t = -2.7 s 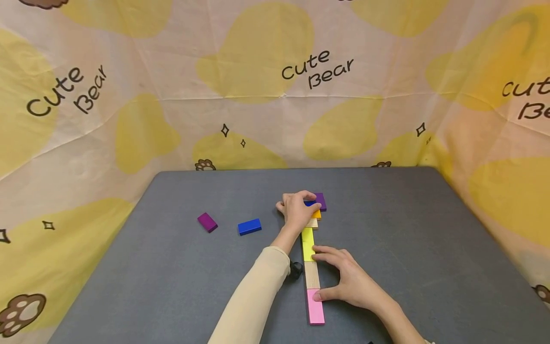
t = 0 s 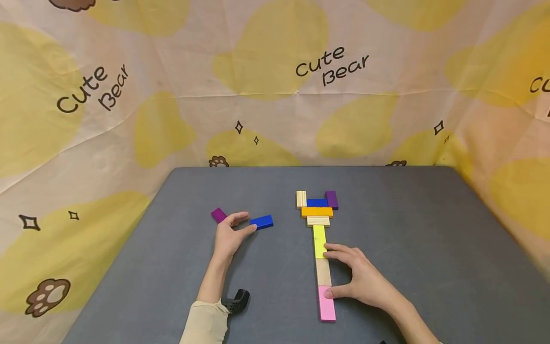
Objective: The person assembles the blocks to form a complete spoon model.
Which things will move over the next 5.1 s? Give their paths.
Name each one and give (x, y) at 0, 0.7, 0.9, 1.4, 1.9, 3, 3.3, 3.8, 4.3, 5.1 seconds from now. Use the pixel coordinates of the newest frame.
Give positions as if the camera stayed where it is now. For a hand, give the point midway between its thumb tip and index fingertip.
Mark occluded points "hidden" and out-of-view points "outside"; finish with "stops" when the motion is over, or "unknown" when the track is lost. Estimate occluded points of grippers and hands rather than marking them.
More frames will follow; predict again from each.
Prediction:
blue rectangular block: (262, 222) (261, 221) (260, 221) (261, 222) (261, 222) (262, 221) (261, 221) (265, 215) (292, 197) (312, 193)
left hand: (247, 221) (249, 222) (249, 223) (250, 225) (250, 226) (250, 226) (250, 225) (254, 220) (282, 199) (304, 192)

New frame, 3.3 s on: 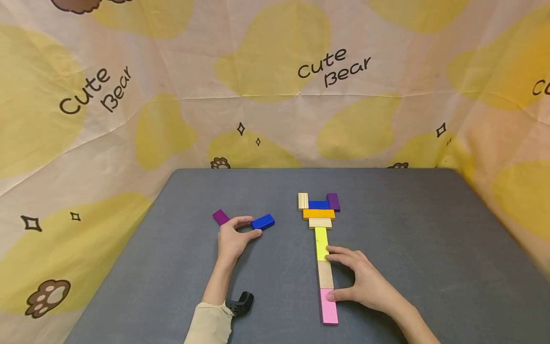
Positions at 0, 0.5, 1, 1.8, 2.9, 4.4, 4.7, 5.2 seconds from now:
blue rectangular block: (263, 223) (266, 217) (294, 199) (314, 195) (318, 194) stops
left hand: (252, 227) (256, 222) (283, 201) (305, 194) (307, 192) (303, 192) (287, 193) (237, 193)

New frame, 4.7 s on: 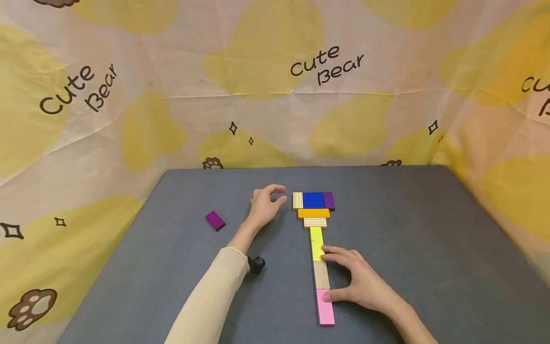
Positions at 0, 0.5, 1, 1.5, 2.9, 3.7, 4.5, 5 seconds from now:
left hand: (281, 193) (230, 194) (211, 202) (204, 210) (209, 218) stops

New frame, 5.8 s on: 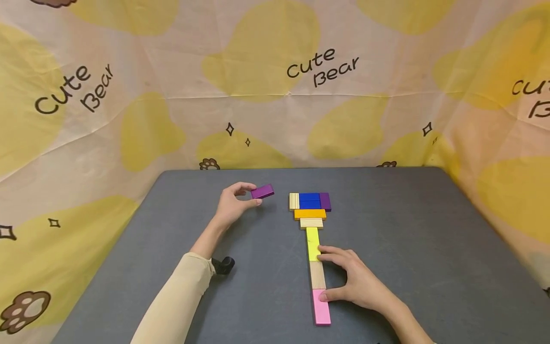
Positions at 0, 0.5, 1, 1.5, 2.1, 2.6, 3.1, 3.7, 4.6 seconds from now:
magenta-purple rectangular block: (262, 191) (295, 184) (303, 188) (306, 188) stops
left hand: (254, 195) (286, 186) (295, 189) (297, 188) (297, 186) (297, 185) (297, 185) (292, 181) (273, 196)

